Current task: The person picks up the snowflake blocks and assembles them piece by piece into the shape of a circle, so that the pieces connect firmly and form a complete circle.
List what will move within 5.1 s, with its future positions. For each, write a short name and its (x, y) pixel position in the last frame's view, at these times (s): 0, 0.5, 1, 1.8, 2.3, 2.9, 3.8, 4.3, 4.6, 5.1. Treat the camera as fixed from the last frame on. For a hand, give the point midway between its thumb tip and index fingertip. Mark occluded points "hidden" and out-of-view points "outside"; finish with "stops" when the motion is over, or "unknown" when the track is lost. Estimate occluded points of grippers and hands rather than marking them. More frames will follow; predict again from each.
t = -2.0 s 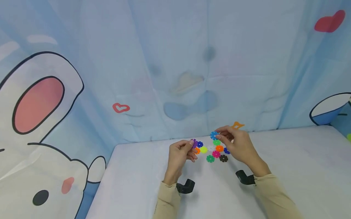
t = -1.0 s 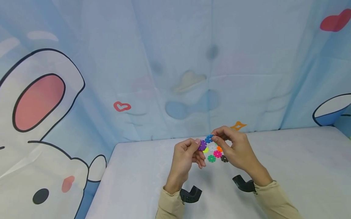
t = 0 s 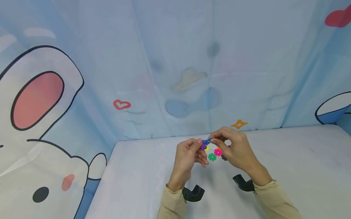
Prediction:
purple snowflake block: (203, 146) (197, 143) (198, 143) (199, 143) (199, 143) (201, 145) (204, 146) (205, 151) (209, 158) (204, 154)
light blue snowflake block: (207, 141) (201, 137) (202, 137) (203, 137) (203, 137) (206, 139) (208, 141) (206, 145) (208, 151) (202, 147)
green snowflake block: (212, 157) (212, 157) (211, 157) (212, 159) (211, 143) (213, 133) (213, 135) (209, 138) (208, 142) (200, 139)
right hand: (219, 139) (219, 144) (220, 158) (220, 158) (219, 141) (223, 130) (222, 131) (220, 134) (217, 138) (236, 153)

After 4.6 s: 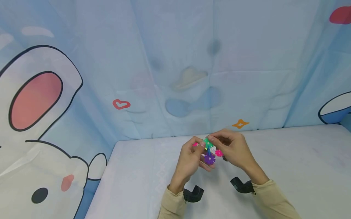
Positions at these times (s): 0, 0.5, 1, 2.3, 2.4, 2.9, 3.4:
purple snowflake block: (210, 159) (204, 155) (203, 155) (207, 160) (207, 160) (205, 161) (202, 163)
light blue snowflake block: (209, 151) (202, 148) (203, 146) (207, 152) (207, 152) (206, 154) (203, 156)
green snowflake block: (208, 142) (201, 140) (203, 139) (207, 144) (207, 144) (206, 146) (204, 148)
brown snowflake block: (225, 159) (226, 157) (225, 156) (213, 137) (213, 138) (210, 140) (207, 144)
right hand: (218, 138) (237, 153) (235, 157) (223, 135) (222, 136) (221, 138) (218, 140)

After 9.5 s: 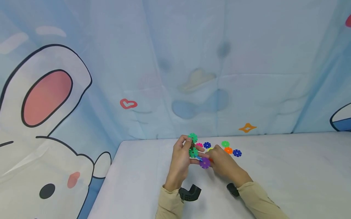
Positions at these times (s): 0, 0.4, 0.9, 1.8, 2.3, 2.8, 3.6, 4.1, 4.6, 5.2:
purple snowflake block: (205, 163) (207, 165) (209, 167) (214, 173) (212, 173) (211, 173) (202, 159) (203, 161) stops
light blue snowflake block: (200, 159) (202, 160) (203, 161) (209, 168) (207, 168) (206, 168) (195, 157) (197, 158) stops
green snowflake block: (193, 152) (196, 154) (198, 155) (204, 159) (202, 159) (202, 160) (188, 153) (190, 154) stops
brown snowflake block: (192, 145) (195, 146) (197, 148) (204, 152) hidden hidden (185, 147) (187, 147) stops
green snowflake block: (193, 137) (196, 138) (198, 139) (207, 143) (206, 144) (206, 144) (186, 140) (188, 140) stops
orange snowflake block: (211, 160) (213, 160) (213, 142) (214, 139) (212, 141) (211, 142) (187, 134) (190, 135) (193, 135) (193, 134)
pink snowflake block: (200, 145) (200, 145) (200, 145) (200, 145) (200, 145) (200, 145) (200, 145) hidden hidden (212, 156)
left hand: (202, 139) (205, 140) (208, 140) (216, 143) (216, 143) (215, 143) (195, 138) (199, 138) (202, 138) (203, 139)
right hand: (214, 158) (217, 160) (221, 143) (224, 138) (223, 139) (221, 140) (213, 147) (212, 154) (213, 157) (218, 158)

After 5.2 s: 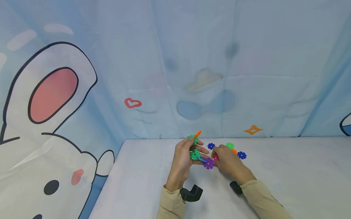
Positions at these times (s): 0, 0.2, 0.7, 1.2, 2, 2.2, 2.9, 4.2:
purple snowflake block: (209, 164) (210, 161) (217, 161) (224, 169) (225, 173) (225, 173) (227, 174) (224, 165)
light blue snowflake block: (202, 160) (203, 158) (210, 159) (217, 166) (219, 169) (219, 169) (220, 170) (217, 166)
green snowflake block: (195, 155) (195, 153) (201, 156) (209, 161) (211, 163) (211, 163) (211, 164) (208, 164)
brown snowflake block: (192, 148) (192, 147) (197, 150) (206, 153) (209, 156) (210, 156) (210, 156) (203, 159)
green snowflake block: (194, 140) (193, 139) (196, 142) (205, 145) (207, 147) (207, 147) (208, 148) (199, 152)
orange snowflake block: (197, 134) (196, 133) (199, 135) (209, 139) (212, 140) (212, 140) (212, 142) hidden
pink snowflake block: (217, 158) (218, 158) (217, 136) (216, 133) (219, 132) (219, 132) (219, 134) (202, 138)
left hand: (207, 140) (207, 139) (211, 141) (219, 146) (222, 148) (222, 148) (224, 148) (211, 140)
right hand: (222, 160) (222, 160) (226, 136) (225, 132) (228, 129) (228, 129) (230, 132) (228, 134)

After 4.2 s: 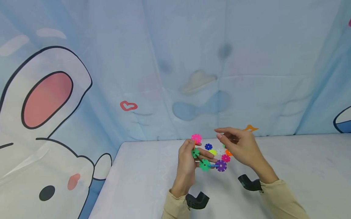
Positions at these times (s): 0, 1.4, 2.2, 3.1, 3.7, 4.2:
purple snowflake block: (220, 165) (218, 168) (221, 175) (221, 181) (220, 186) (222, 188)
light blue snowflake block: (213, 166) (210, 168) (212, 174) (213, 178) (211, 181) (213, 183)
green snowflake block: (205, 165) (201, 166) (204, 172) (204, 174) (203, 175) (204, 178)
green snowflake block: (195, 153) (193, 153) (195, 156) (197, 157) stops
orange snowflake block: hidden (191, 145) (194, 147) (196, 149) (197, 149) (198, 151)
pink snowflake block: (196, 139) (194, 139) (196, 141) (200, 142) (201, 143) (202, 144)
yellow snowflake block: (213, 152) (213, 160) (209, 139) stops
right hand: (224, 134) (223, 158) (221, 139) (221, 140) (222, 138) (220, 142)

